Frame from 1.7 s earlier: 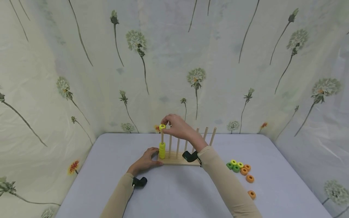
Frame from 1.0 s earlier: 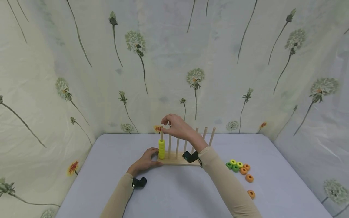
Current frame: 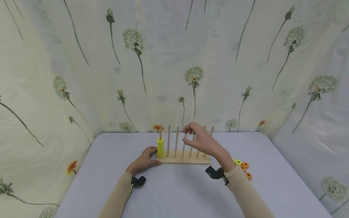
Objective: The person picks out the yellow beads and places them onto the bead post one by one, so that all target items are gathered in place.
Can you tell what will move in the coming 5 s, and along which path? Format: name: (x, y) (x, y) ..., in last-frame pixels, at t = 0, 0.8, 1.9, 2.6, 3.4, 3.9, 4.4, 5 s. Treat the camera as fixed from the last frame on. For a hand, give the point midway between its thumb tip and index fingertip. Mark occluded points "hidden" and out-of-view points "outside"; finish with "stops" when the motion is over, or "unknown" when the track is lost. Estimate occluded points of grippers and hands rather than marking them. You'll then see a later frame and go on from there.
right hand: (189, 135) (218, 151) (244, 157) (243, 160) (242, 160) (243, 159) (244, 159) (242, 157)

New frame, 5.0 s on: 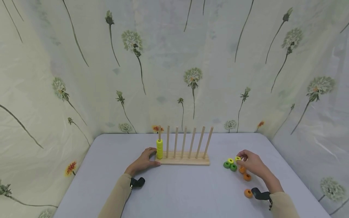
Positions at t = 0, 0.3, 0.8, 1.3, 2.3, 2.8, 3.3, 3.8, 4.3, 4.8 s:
yellow bead: (238, 159) (231, 159) (220, 159) (202, 159) (175, 143) (168, 129) (163, 123) (161, 124) (160, 126) (160, 139)
right hand: (241, 158) (235, 157) (224, 158) (207, 157) (181, 142) (174, 129) (170, 124) (168, 124) stops

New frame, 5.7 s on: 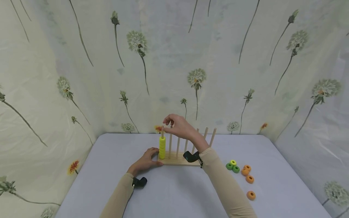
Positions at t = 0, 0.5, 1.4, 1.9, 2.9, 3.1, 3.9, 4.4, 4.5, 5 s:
right hand: (170, 126) (172, 125) (180, 141) (197, 151) (234, 153) (236, 153) (237, 161) stops

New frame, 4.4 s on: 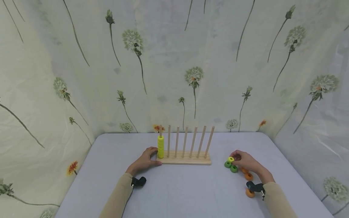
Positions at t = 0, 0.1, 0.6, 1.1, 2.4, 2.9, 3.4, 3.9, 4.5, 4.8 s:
yellow bead: (231, 159) (231, 159) (233, 158) (234, 152) (200, 152) (185, 135) (174, 125) (167, 122) (162, 122) (162, 123)
right hand: (235, 158) (235, 158) (237, 157) (238, 151) (206, 152) (191, 136) (181, 126) (174, 122) (169, 123) (169, 123)

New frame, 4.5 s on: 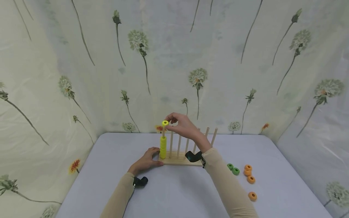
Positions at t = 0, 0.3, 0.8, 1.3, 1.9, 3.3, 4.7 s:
yellow bead: (165, 123) (165, 123) (164, 125) (163, 127) (164, 127) (163, 134) (163, 134)
right hand: (172, 124) (172, 124) (171, 125) (171, 127) (171, 127) (171, 127) (195, 138)

